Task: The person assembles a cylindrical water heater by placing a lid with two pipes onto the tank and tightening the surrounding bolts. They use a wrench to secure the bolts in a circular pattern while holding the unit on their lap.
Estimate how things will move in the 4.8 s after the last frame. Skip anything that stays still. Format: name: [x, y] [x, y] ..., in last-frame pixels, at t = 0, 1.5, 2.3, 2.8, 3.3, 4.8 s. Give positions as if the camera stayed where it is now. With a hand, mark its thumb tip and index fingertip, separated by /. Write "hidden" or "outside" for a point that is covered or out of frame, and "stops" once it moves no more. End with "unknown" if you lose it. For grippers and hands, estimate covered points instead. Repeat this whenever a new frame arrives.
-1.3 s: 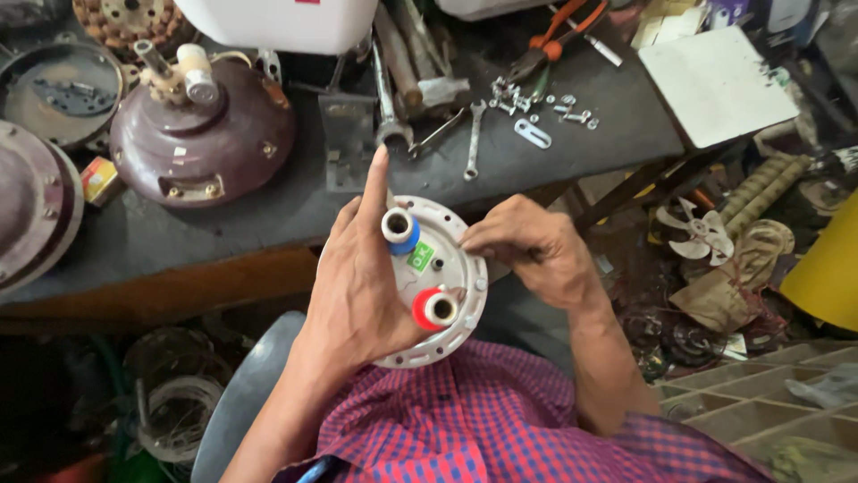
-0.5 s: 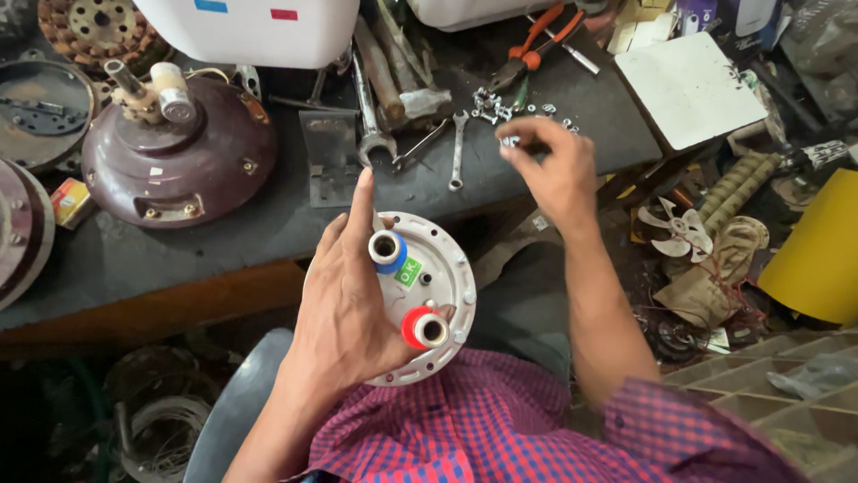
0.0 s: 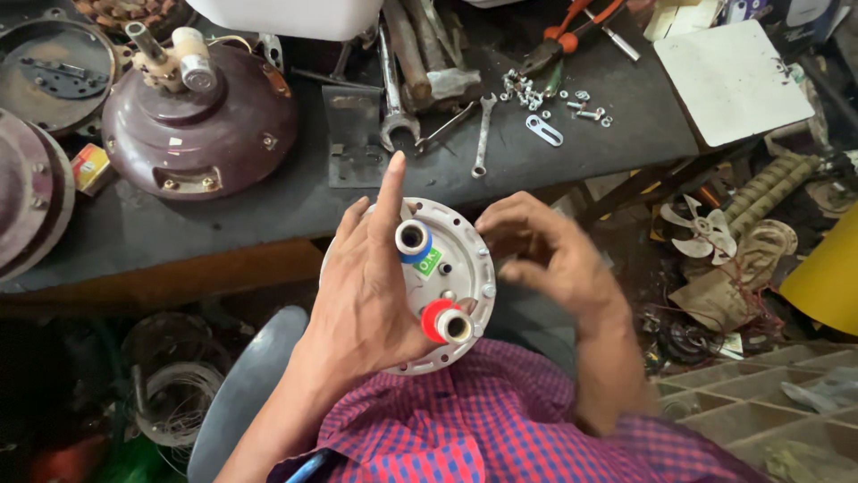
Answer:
water heater tank with white lid and two pipes: [409, 286] [423, 302] [428, 297] [428, 288] [426, 292] [413, 296]
left hand: [467, 307]/[383, 158] [465, 285]/[396, 190] [468, 273]/[402, 199] [466, 269]/[404, 200] [464, 281]/[400, 205] [459, 310]/[368, 180]
right hand: [506, 279]/[490, 238] [500, 245]/[479, 239] [504, 257]/[481, 226] [504, 261]/[479, 234] [497, 267]/[486, 242] [501, 160]/[484, 154]

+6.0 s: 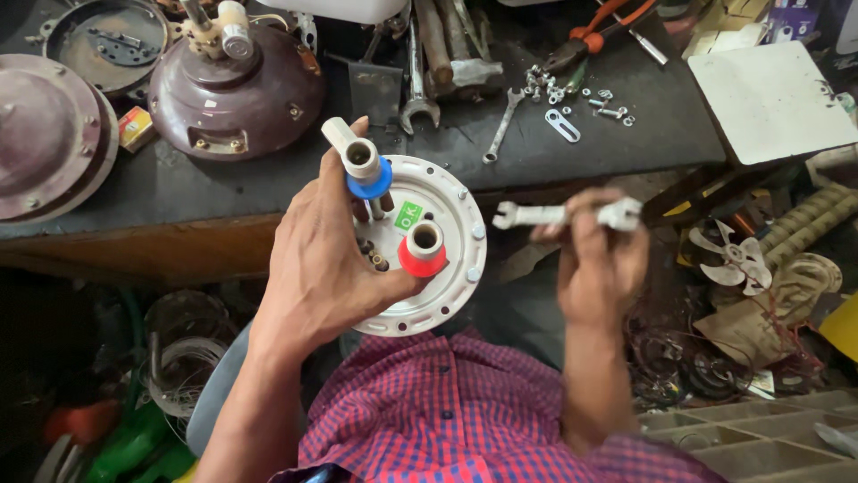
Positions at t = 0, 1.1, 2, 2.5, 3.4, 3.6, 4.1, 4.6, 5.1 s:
water heater tank with white lid and two pipes: [399, 247] [389, 246] [391, 262] [387, 270] [384, 260] [385, 258] [386, 253] [380, 267] [381, 298]
small double open-ended wrench: [566, 215] [535, 256] [517, 223] [563, 278] [522, 228] [516, 224] [513, 241] [486, 323] [505, 264]
left hand: [423, 262]/[355, 118] [430, 251]/[358, 173] [407, 251]/[347, 128] [396, 261]/[341, 137] [403, 252]/[341, 132] [403, 251]/[343, 130] [408, 244]/[339, 125] [409, 253]/[324, 119] [403, 266]/[250, 228]
right hand: [586, 213]/[582, 203] [553, 262]/[549, 250] [548, 203]/[517, 204] [586, 238]/[557, 233] [494, 226]/[468, 232] [490, 224]/[476, 233] [488, 236]/[471, 236] [483, 305]/[470, 253] [494, 247]/[489, 230]

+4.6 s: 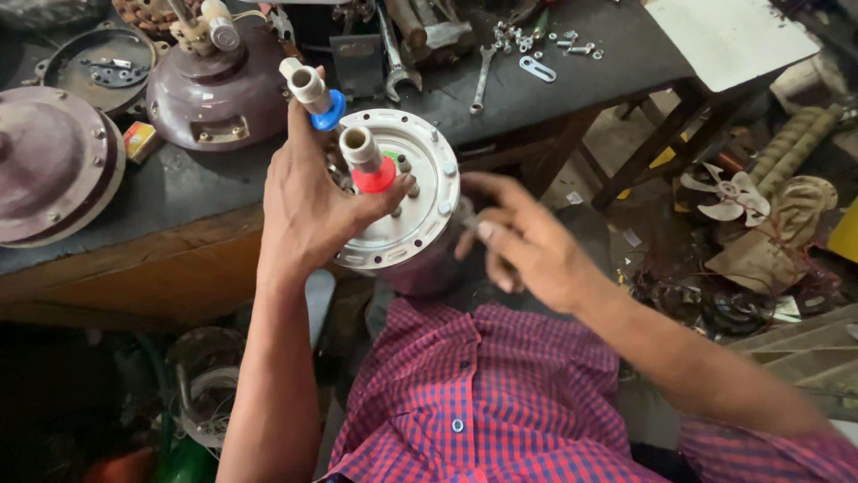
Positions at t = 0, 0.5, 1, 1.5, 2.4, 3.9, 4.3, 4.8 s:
small double open-ended wrench: [491, 235] [497, 183] [496, 179] [508, 181] [503, 172] [502, 165] [507, 186] [541, 213]
left hand: [410, 181]/[318, 74] [406, 183]/[275, 127] [455, 240]/[452, 150] [446, 225]/[455, 151] [447, 234]/[434, 154] stops
right hand: [486, 226]/[466, 187] [487, 178]/[479, 167] [482, 179]/[470, 173] [503, 227]/[496, 160] [529, 165]/[506, 169] [532, 151]/[495, 163] [535, 184]/[501, 180] [559, 205]/[521, 204]

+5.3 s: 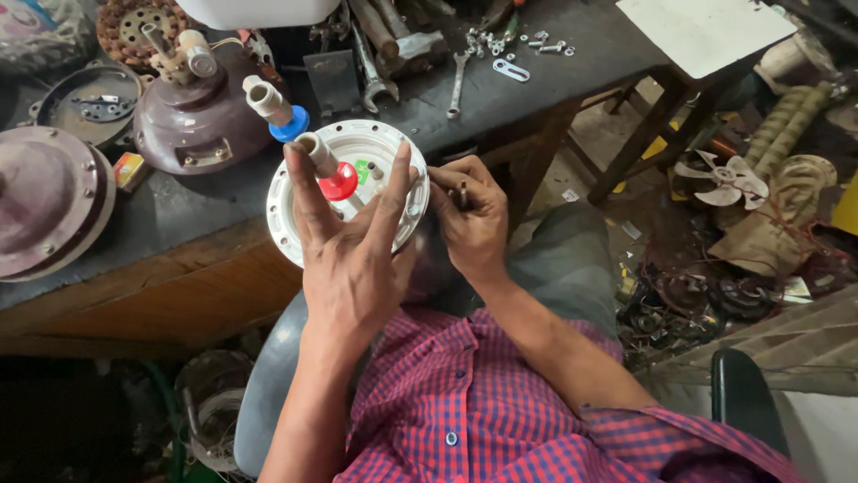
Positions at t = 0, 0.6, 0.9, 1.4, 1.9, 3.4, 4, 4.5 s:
water heater tank with white lid and two pipes: [359, 209] [358, 204] [347, 205] [359, 202] [382, 202] stops
small double open-ended wrench: [453, 192] [465, 188] [464, 196] [501, 173] [478, 170] [485, 176] [479, 214] [462, 185]
left hand: [414, 237]/[409, 151] [412, 224]/[442, 168] [424, 241]/[441, 171] [412, 241]/[427, 185] [412, 227]/[423, 189] [425, 223]/[427, 181] [417, 223]/[424, 169] [423, 231]/[425, 172]
right hand: [426, 184]/[423, 170] [428, 192]/[427, 173] [431, 194]/[431, 183] [523, 127]/[481, 164] [496, 134]/[475, 164] [505, 145]/[483, 185] [469, 214]/[457, 221] [430, 195]/[432, 160]

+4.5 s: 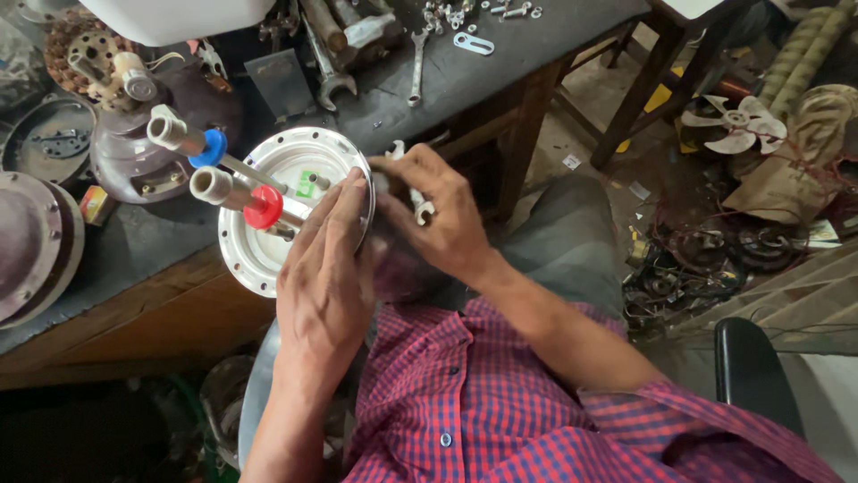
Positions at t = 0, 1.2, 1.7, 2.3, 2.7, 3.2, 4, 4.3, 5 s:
water heater tank with white lid and two pipes: [322, 221] [300, 224] [286, 226] [283, 227] [281, 225] [277, 217] [297, 239] [287, 231] [298, 223]
small double open-ended wrench: [410, 184] [408, 183] [403, 185] [409, 188] [451, 127] [382, 29] stops
left hand: [372, 241]/[356, 180] [365, 246]/[348, 178] [358, 245]/[339, 179] [353, 242]/[334, 176] [352, 245]/[335, 178] [355, 250]/[342, 181] [385, 279]/[372, 210] [375, 267]/[361, 202] [372, 264]/[364, 194]
right hand: [377, 199]/[372, 162] [374, 191]/[375, 178] [374, 199]/[372, 176] [387, 193]/[377, 173] [428, 128]/[423, 116] [393, 33]/[384, 8] [416, 217]/[403, 200] [404, 217]/[393, 195] [394, 212]/[398, 196]

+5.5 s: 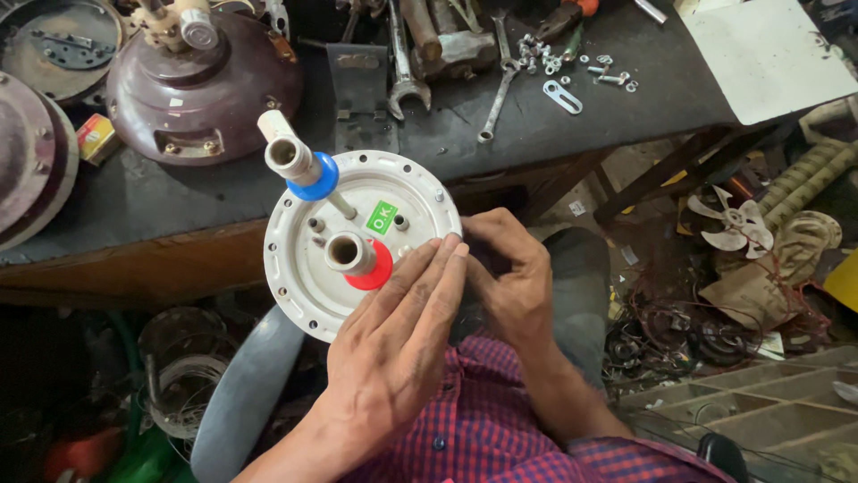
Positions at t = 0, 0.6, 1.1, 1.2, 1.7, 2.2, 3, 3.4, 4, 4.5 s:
water heater tank with white lid and two pipes: [366, 251] [363, 252] [356, 258] [356, 259] [357, 264] [356, 272] [355, 251] [362, 248] stops
left hand: [433, 314]/[454, 249] [433, 308]/[451, 250] [426, 307]/[448, 253] [426, 307]/[448, 253] [432, 313]/[452, 257] [428, 330]/[450, 265] [430, 305]/[448, 249] [444, 294]/[447, 261] [434, 299]/[441, 267] [434, 306]/[441, 273]
right hand: [455, 258]/[459, 233] [449, 250]/[458, 236] [448, 264]/[449, 239] [451, 259]/[444, 238] [452, 256]/[455, 236] [457, 260]/[461, 236] [516, 86]/[520, 57] [471, 255]/[452, 227] [453, 239]/[455, 225] [461, 277]/[443, 234]

